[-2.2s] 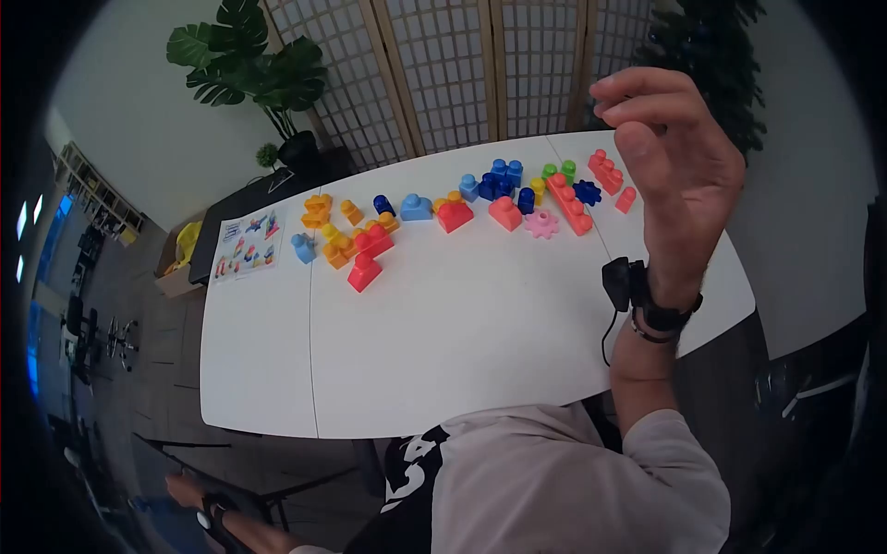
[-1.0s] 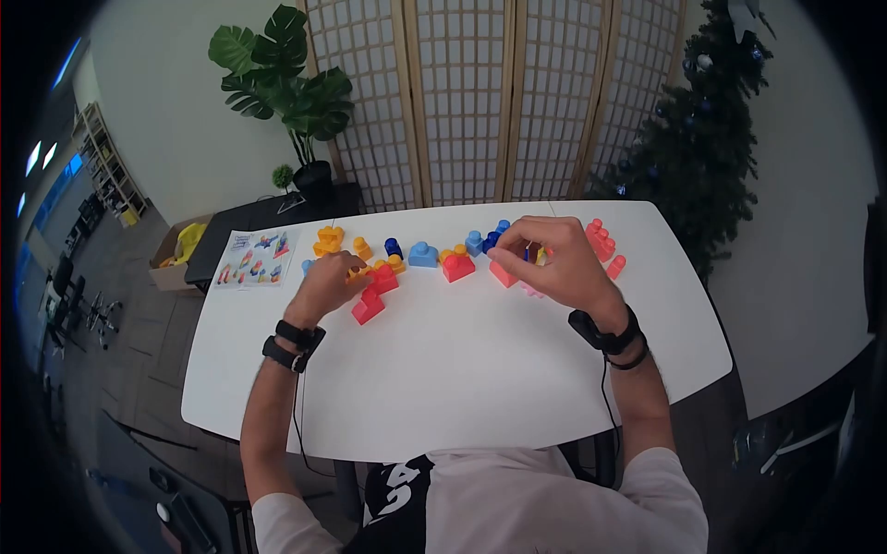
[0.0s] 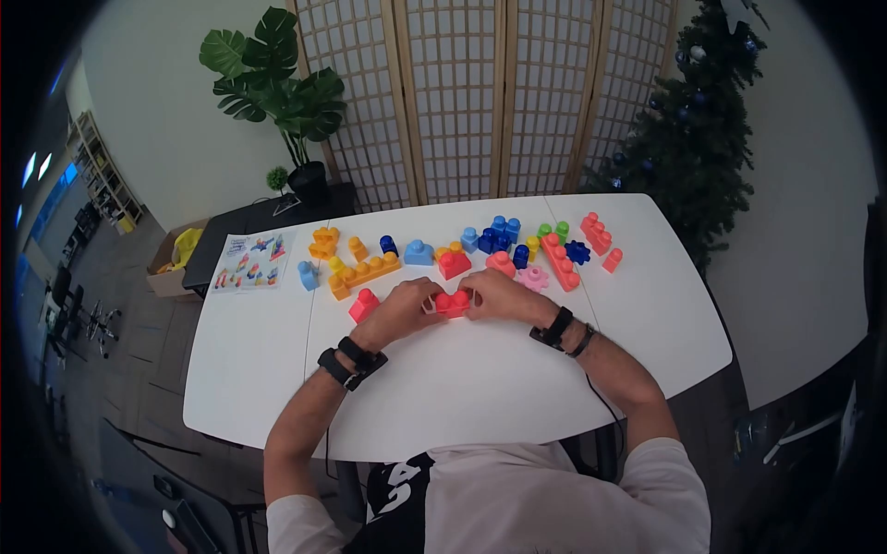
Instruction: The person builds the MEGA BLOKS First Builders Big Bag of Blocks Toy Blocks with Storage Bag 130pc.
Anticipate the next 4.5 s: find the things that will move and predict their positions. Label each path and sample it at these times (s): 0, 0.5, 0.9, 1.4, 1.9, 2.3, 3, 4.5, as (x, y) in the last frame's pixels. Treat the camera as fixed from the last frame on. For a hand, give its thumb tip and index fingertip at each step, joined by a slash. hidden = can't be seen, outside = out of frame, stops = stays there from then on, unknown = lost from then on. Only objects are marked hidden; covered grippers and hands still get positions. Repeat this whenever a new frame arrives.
red sloped block: (363, 306) (363, 306) (367, 296) (411, 304) (421, 304) stops
red sloped block: (455, 265) (455, 265) (453, 265) (496, 285) (478, 300) stops
left hand: (446, 315)/(442, 294) (395, 296)/(378, 264) (381, 306)/(366, 289) (418, 315)/(417, 296) (434, 318)/(429, 294) (435, 319)/(427, 299) (436, 320)/(431, 297) (440, 321)/(440, 294)
right hand: (468, 310)/(463, 293) (470, 274)/(466, 250) (458, 266)/(447, 250) (496, 292)/(492, 273) (472, 312)/(468, 291) (470, 313)/(467, 292) stops

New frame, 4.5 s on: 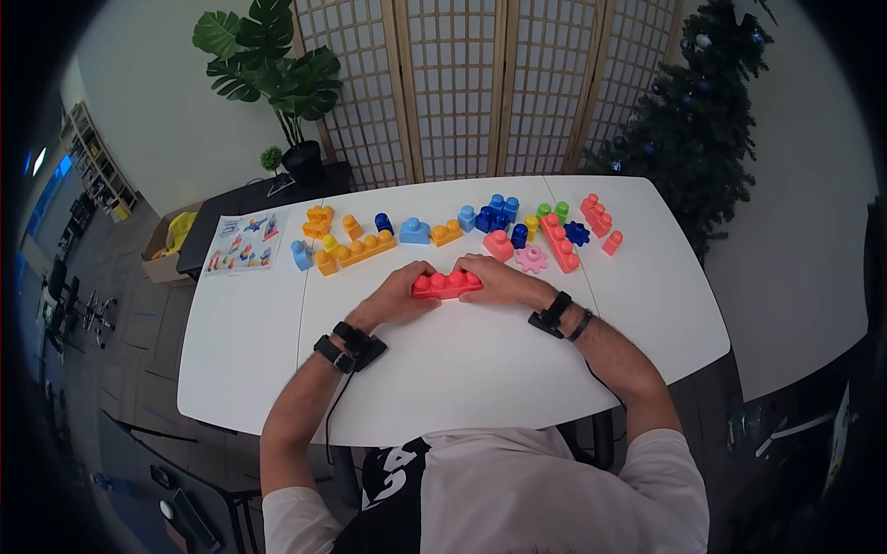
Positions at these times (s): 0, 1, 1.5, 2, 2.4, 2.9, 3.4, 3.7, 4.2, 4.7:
long coral four-stud block: (559, 241) (556, 236) (487, 226) (445, 279) stops
left hand: (436, 301)/(436, 274) (395, 291)/(370, 235) (412, 266)/(394, 219) (421, 293)/(418, 271) (422, 294)/(420, 272) (424, 296)/(423, 273) (425, 299)/(422, 280) (429, 301)/(423, 285) (432, 303)/(429, 283) (433, 305)/(431, 283)
right hand: (463, 295)/(457, 275) (552, 257)/(571, 243) (511, 241)/(514, 218) (468, 288)/(466, 270) (466, 289)/(464, 267) (462, 291)/(463, 273) (463, 292)/(460, 272) stops

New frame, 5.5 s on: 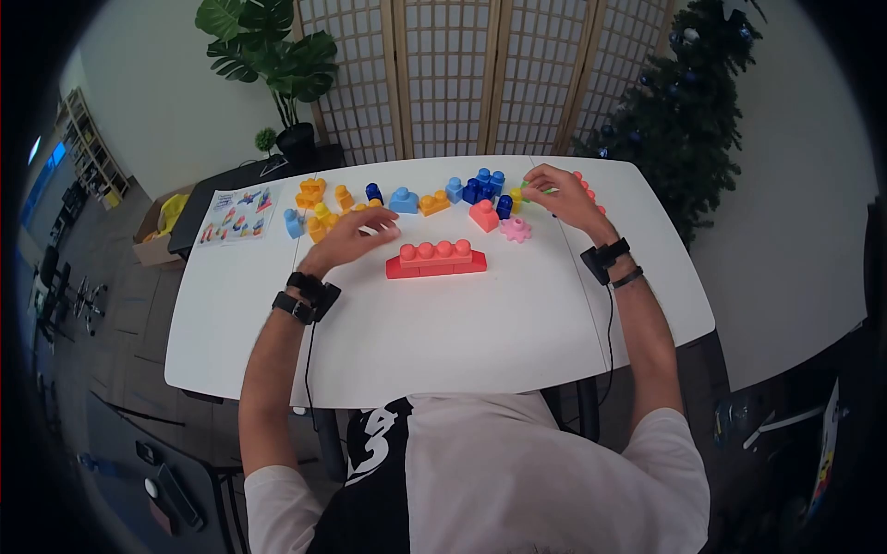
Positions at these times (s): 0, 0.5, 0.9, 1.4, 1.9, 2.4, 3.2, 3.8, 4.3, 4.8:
long orange four-stud block: (360, 209) (399, 229) (434, 226) stops
coral single-stud block: (573, 181) (573, 181) (573, 181) (573, 181) (574, 181) (428, 192) (409, 217) stops
coral single-stud block: (580, 191) (580, 191) (580, 191) (580, 191) (580, 191) (580, 191) (578, 196) (490, 166) (425, 215) (423, 217)
left hand: (398, 244)/(397, 224) (376, 226)/(380, 219) (414, 232)/(415, 216) (386, 219)/(379, 193) (381, 217)/(374, 194) (409, 212)/(404, 186) (410, 225)/(409, 208) (410, 226)/(409, 209) (407, 225)/(407, 209) (421, 228)/(416, 207)
right hand: (523, 190)/(527, 180) (484, 214)/(482, 202) (456, 226)/(449, 212) (546, 155)/(551, 145) (574, 171)/(585, 169) (430, 189)/(428, 179) (568, 174)/(579, 168) (491, 163)/(491, 146) (430, 207)/(430, 185) (586, 192)/(590, 182)

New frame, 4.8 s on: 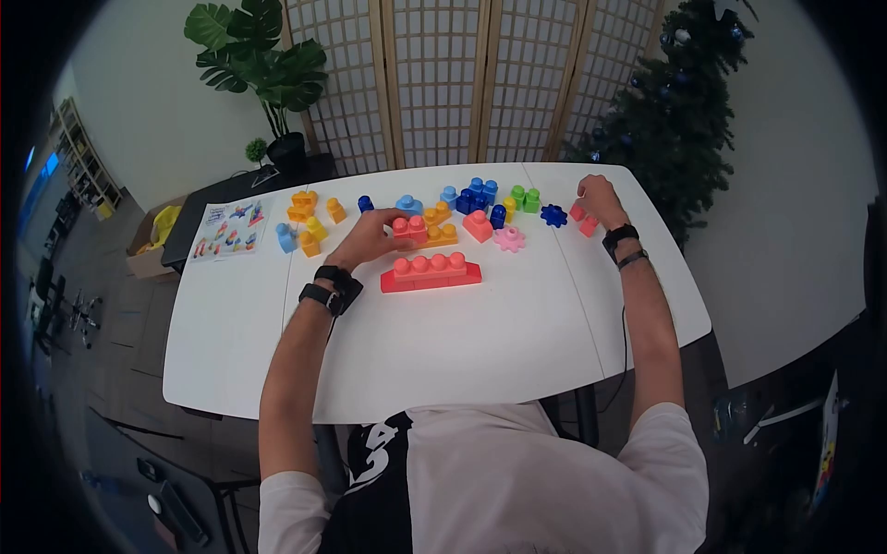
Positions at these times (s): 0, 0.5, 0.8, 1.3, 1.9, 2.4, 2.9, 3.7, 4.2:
red sloped block: (395, 284) (395, 284) (395, 284) (395, 284) (395, 284) (395, 284) (395, 264) (394, 273) (394, 273)
red sloped block: (468, 276) (468, 276) (468, 276) (468, 276) (468, 276) (468, 276) (466, 254) (465, 263) (465, 263)
coral single-stud block: (578, 211) (434, 219) (431, 225) (432, 228) stops
coral single-stud block: (588, 226) (588, 226) (588, 226) (589, 223) (450, 223) (448, 228) stops
left hand: (414, 240)/(409, 219) (413, 244)/(409, 225) (410, 244)/(407, 226) (411, 245)/(405, 226) (410, 243)/(405, 227) (392, 263)/(384, 217) (413, 273)/(407, 237) (385, 262)/(378, 209) (313, 213)/(290, 206)
right hand: (579, 198)/(583, 188) (437, 210)/(434, 201) (432, 225)/(427, 212) (590, 225)/(591, 208) (451, 223)/(448, 207) (464, 268)/(455, 194) (454, 266)/(443, 225) (449, 201)/(445, 192) (447, 204)/(438, 197)

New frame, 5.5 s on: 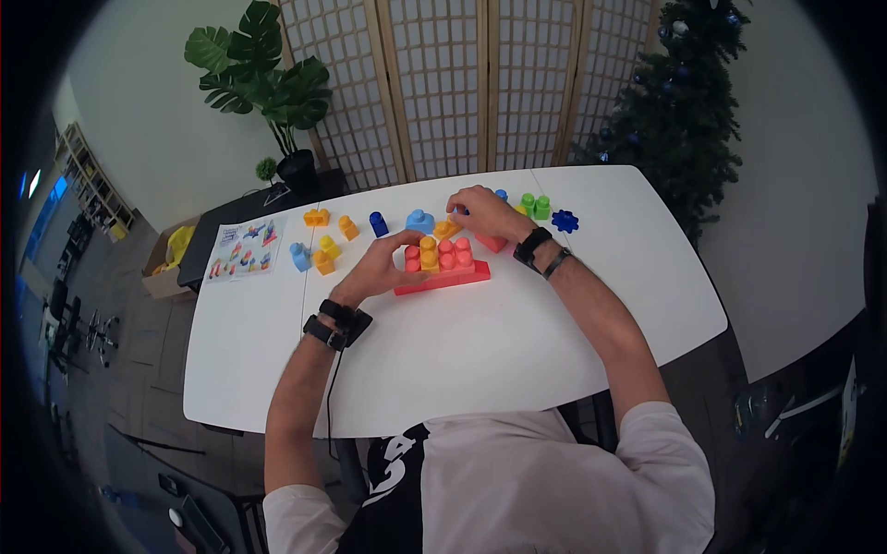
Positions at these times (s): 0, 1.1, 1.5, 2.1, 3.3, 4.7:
orange two-stud block: (448, 229) (448, 236) (445, 256) stops
orange single-stud block: (323, 262) (323, 262) (323, 262) (323, 262) (325, 264) (412, 211)
left hand: (427, 274)/(425, 236) (426, 278)/(424, 240) (427, 278)/(424, 241) (431, 278)/(425, 245) (323, 265)/(317, 249) (407, 214)/(405, 194)
right hand: (451, 215)/(454, 210) (457, 223)/(449, 212) (453, 255)/(447, 239) (440, 278)/(433, 239) (468, 212)/(466, 204) (419, 220)/(415, 195)

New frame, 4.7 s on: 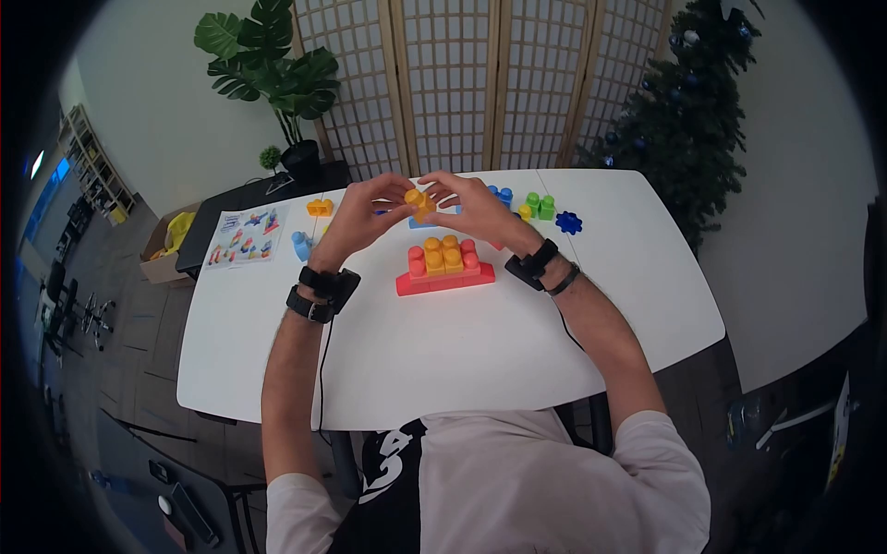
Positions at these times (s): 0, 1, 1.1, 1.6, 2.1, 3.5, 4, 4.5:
orange two-stud block: (320, 208) (320, 208) (320, 208) (320, 208) (320, 208) (426, 209) (440, 241) (438, 243)
orange single-stud block: (419, 204) (474, 206) (474, 207) (466, 232) (468, 239) (468, 239) (468, 239) hidden
orange single-stud block: hidden (393, 211) (403, 226) (414, 245) (413, 247) (415, 252) (415, 252) hidden
left hand: (414, 206)/(413, 187) (395, 209)/(392, 186) (407, 231)/(407, 207) (416, 251)/(417, 232) (417, 254)/(417, 233) (408, 201)/(422, 195) (421, 237)/(422, 230) (437, 283)/(431, 228)
right hand: (425, 213)/(421, 188) (475, 216)/(473, 195) (474, 218)/(472, 197) (468, 236)/(466, 219) (470, 248)/(466, 232) (445, 210)/(438, 192) (455, 242)/(454, 230) (446, 282)/(442, 216)

